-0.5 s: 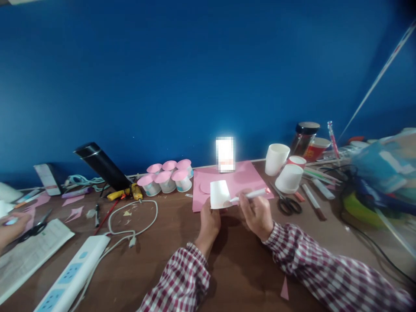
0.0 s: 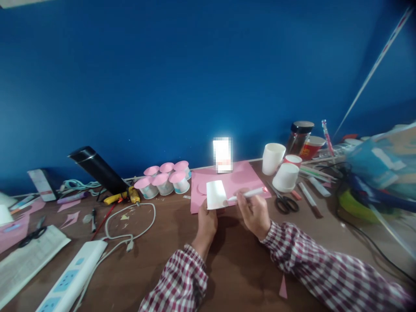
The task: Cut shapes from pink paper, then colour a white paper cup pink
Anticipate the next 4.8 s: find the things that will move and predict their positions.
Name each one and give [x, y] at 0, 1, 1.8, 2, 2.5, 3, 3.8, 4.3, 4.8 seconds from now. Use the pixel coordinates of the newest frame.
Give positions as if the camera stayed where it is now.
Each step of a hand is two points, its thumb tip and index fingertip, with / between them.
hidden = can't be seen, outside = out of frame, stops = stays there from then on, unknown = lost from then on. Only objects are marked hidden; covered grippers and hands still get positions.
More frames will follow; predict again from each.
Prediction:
white paper cup: [216, 194] [216, 195] [226, 200] [227, 198] [231, 193] [233, 193] [225, 187] stops
left hand: [219, 198]/[222, 200] [220, 199]/[222, 200] [232, 209]/[235, 207] [232, 207]/[233, 203] [218, 196]/[224, 201] [232, 209]/[234, 200] [224, 203]/[226, 195] [222, 202]/[225, 197] [226, 204]/[231, 197]
right hand: [239, 195]/[235, 199] [239, 194]/[235, 197] [237, 188]/[233, 187] [238, 187]/[237, 183] [237, 188]/[243, 178] [241, 186]/[245, 176] [236, 191]/[237, 180] stops

